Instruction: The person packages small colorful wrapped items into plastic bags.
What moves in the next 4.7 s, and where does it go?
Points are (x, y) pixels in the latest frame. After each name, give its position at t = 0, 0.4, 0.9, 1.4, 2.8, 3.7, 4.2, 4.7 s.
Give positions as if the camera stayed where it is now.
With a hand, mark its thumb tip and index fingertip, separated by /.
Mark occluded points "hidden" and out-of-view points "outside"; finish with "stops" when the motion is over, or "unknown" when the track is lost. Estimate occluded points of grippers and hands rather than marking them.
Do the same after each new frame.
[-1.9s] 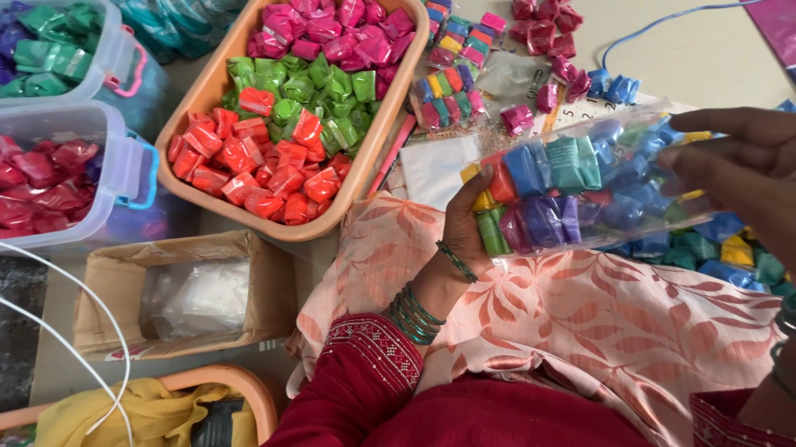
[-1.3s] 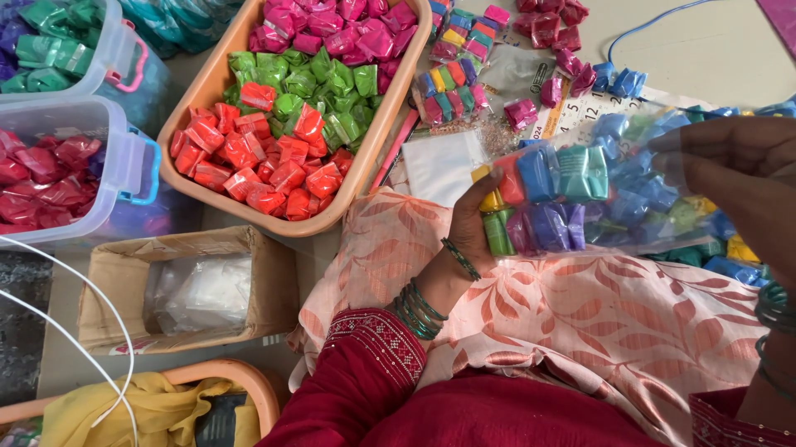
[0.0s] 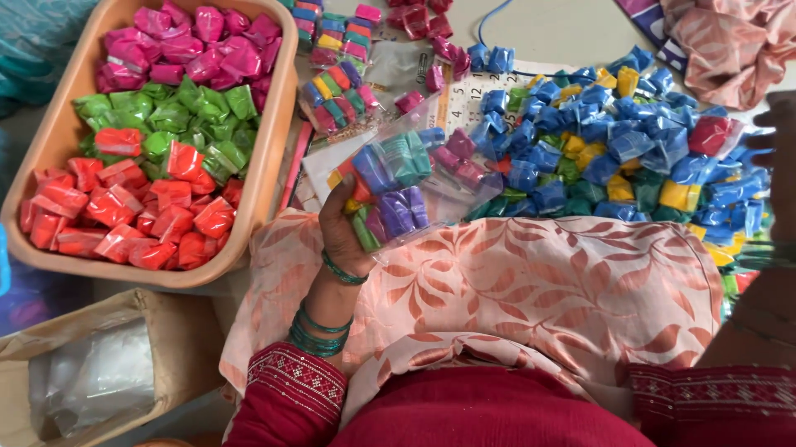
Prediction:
clear plastic bag of multicolored packets: (410, 180) (397, 195) (408, 191) (392, 199) (315, 190) (285, 164) (284, 148) (308, 155)
dark red wrapped packet: hidden hidden hidden hidden (417, 182) (397, 195) (386, 202) (408, 181)
left hand: (346, 175)/(378, 159) (333, 177)/(377, 163) (332, 173)/(383, 160) (330, 173)/(383, 158) (248, 195)/(299, 167) (255, 177)/(304, 156) (238, 177)/(290, 153) (261, 175)/(299, 155)
right hand: (775, 121)/(768, 119) (605, 188)/(606, 186) (587, 164)/(607, 182) (590, 176)/(606, 189) (610, 181)/(609, 191) (412, 179)/(417, 175) (403, 211)/(416, 194) (432, 186)/(426, 173)

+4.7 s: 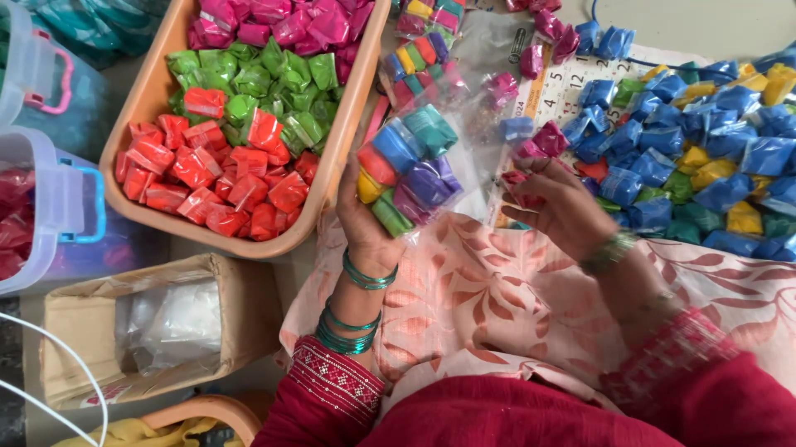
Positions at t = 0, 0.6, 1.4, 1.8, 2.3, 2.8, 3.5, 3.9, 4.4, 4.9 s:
clear plastic bag of multicolored packets: (420, 155) (545, 155) (534, 181) (568, 187) (583, 169) stops
dark red wrapped packet: (522, 191) (685, 174) (636, 189) (647, 206) (619, 169) (564, 170) (608, 196) (625, 202) (670, 252) (634, 237)
left hand: (346, 155)/(386, 136) (474, 143)/(528, 137) (478, 175)/(490, 181) (499, 181)/(504, 184) (526, 172)/(531, 164) (523, 196)/(527, 154) (532, 200)/(548, 173) (531, 184)/(546, 169) (558, 223)/(574, 207) (545, 205)/(559, 193)
right hand: (523, 181)/(517, 165) (599, 152)/(604, 139) (575, 182)/(575, 172) (627, 186)/(635, 181) (604, 165)/(587, 145) (547, 202)/(551, 161) (572, 204)/(565, 183) (575, 207)/(577, 184) (620, 167)/(626, 158) (591, 220)/(597, 206)

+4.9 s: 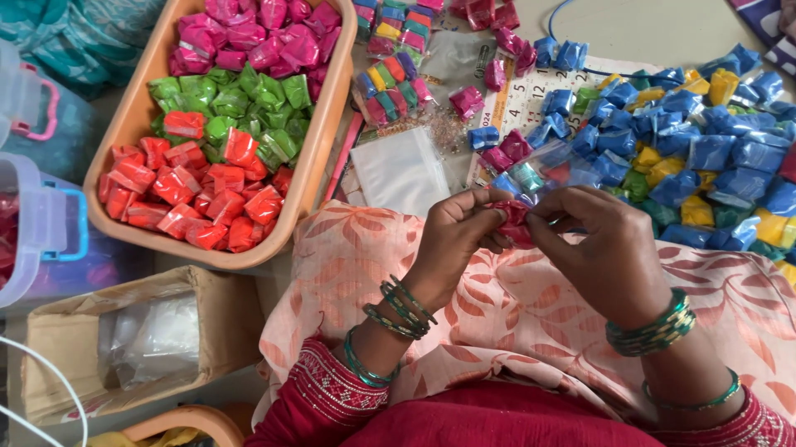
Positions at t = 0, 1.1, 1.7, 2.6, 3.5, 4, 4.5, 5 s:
dark red wrapped packet: (512, 223) (519, 260) (543, 241) (534, 250) (532, 235) (555, 227) (569, 233) (594, 256)
left hand: (497, 211)/(510, 199) (505, 246)/(520, 237) (514, 242)/(533, 239) (529, 270)/(544, 247) (529, 261)/(541, 237) (538, 247)/(524, 216) (568, 253)/(567, 235) (586, 269)/(582, 233)
right hand: (534, 222)/(539, 209) (537, 240)/(527, 218) (571, 213)/(569, 201) (561, 227)/(557, 213) (557, 248)/(557, 218) (560, 259)/(573, 212) (569, 259)/(595, 204) (576, 273)/(586, 231)

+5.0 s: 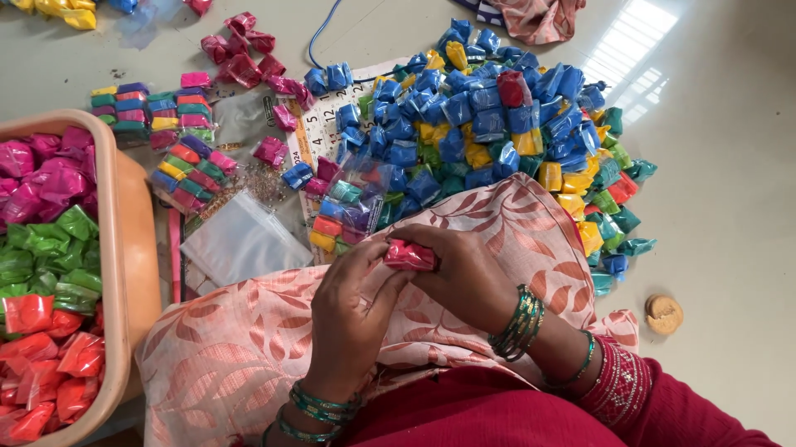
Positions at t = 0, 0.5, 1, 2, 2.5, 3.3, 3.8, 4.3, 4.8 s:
dark red wrapped packet: (409, 256) (403, 271) (387, 274) (384, 269) (355, 273) (283, 253) (280, 250) (283, 244) (268, 237)
left hand: (404, 273)/(386, 244) (391, 267)/(386, 258) (333, 252)/(339, 246) (364, 259)/(364, 254) (342, 251)/(335, 251) (215, 246)/(213, 244) (216, 244)/(214, 242) (224, 245)/(223, 241) (230, 240)/(251, 233)
right hand: (408, 275)/(396, 236) (388, 294)/(385, 267) (385, 303)/(397, 289) (383, 298)/(373, 247) (375, 287)/(359, 234) (295, 249)/(296, 244) (294, 251)/(290, 251) (290, 242)/(296, 244) (289, 219)/(284, 224)

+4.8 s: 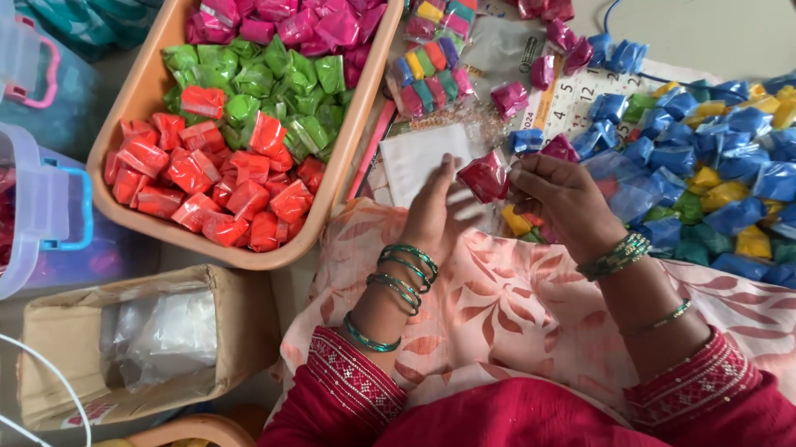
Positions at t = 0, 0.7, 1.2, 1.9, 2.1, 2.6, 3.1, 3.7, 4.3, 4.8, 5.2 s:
dark red wrapped packet: (485, 178) (486, 187) (491, 187) (499, 191) (516, 202) (574, 216) (584, 216) (581, 228) (570, 247) (567, 260) (710, 110)
left hand: (449, 159)/(462, 161) (465, 167)/(488, 165) (464, 164)/(486, 163) (468, 165)/(492, 171) (492, 175)/(521, 175) (570, 223)/(565, 197) (565, 208)/(564, 194) (569, 213)/(562, 208) (566, 211)/(558, 214) (553, 218)/(551, 222) (515, 166)/(518, 171)
right hand: (519, 173)/(509, 174) (494, 188)/(497, 166) (511, 174)/(506, 167) (502, 206)/(515, 171) (508, 214)/(522, 160) (570, 248)/(583, 185) (592, 247)/(608, 174) (601, 237)/(594, 203) (600, 228)/(596, 216) (556, 293)/(575, 218) (682, 127)/(704, 125)

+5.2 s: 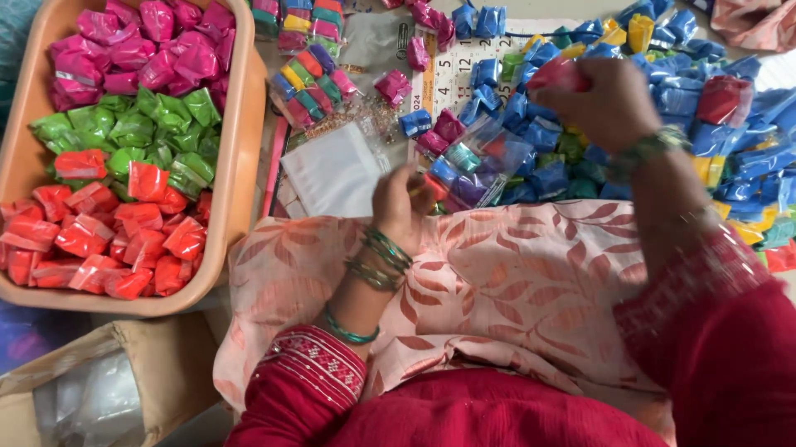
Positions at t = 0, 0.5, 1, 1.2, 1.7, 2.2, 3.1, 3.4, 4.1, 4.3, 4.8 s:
clear plastic bag of multicolored packets: (475, 168) (472, 167) (472, 187) (472, 187) (472, 187) (467, 167) (466, 179) (462, 177) (460, 184) (442, 173) (444, 169)
dark red wrapped packet: (557, 79) (528, 119) (478, 148) (475, 152) (445, 160) (549, 90) (499, 160) (483, 167) (484, 178) (456, 190) (468, 180)
left hand: (411, 167)/(415, 171) (414, 191)/(404, 192) (460, 173)/(462, 156) (462, 174)/(463, 158) (437, 176)/(451, 166) (408, 187)/(409, 183) (429, 195)/(430, 195) (428, 199)/(429, 199) (424, 198)/(427, 198) (401, 185)/(421, 195) (387, 160)/(416, 145)
right hand: (538, 100)/(559, 93) (522, 116)/(521, 119) (486, 132)/(468, 140) (491, 127)/(468, 139) (452, 179)/(444, 137) (549, 89)/(556, 67) (506, 157)/(502, 136) (496, 153)/(494, 150) (473, 158)/(478, 156) (441, 168)/(448, 166) (487, 124)/(479, 114)

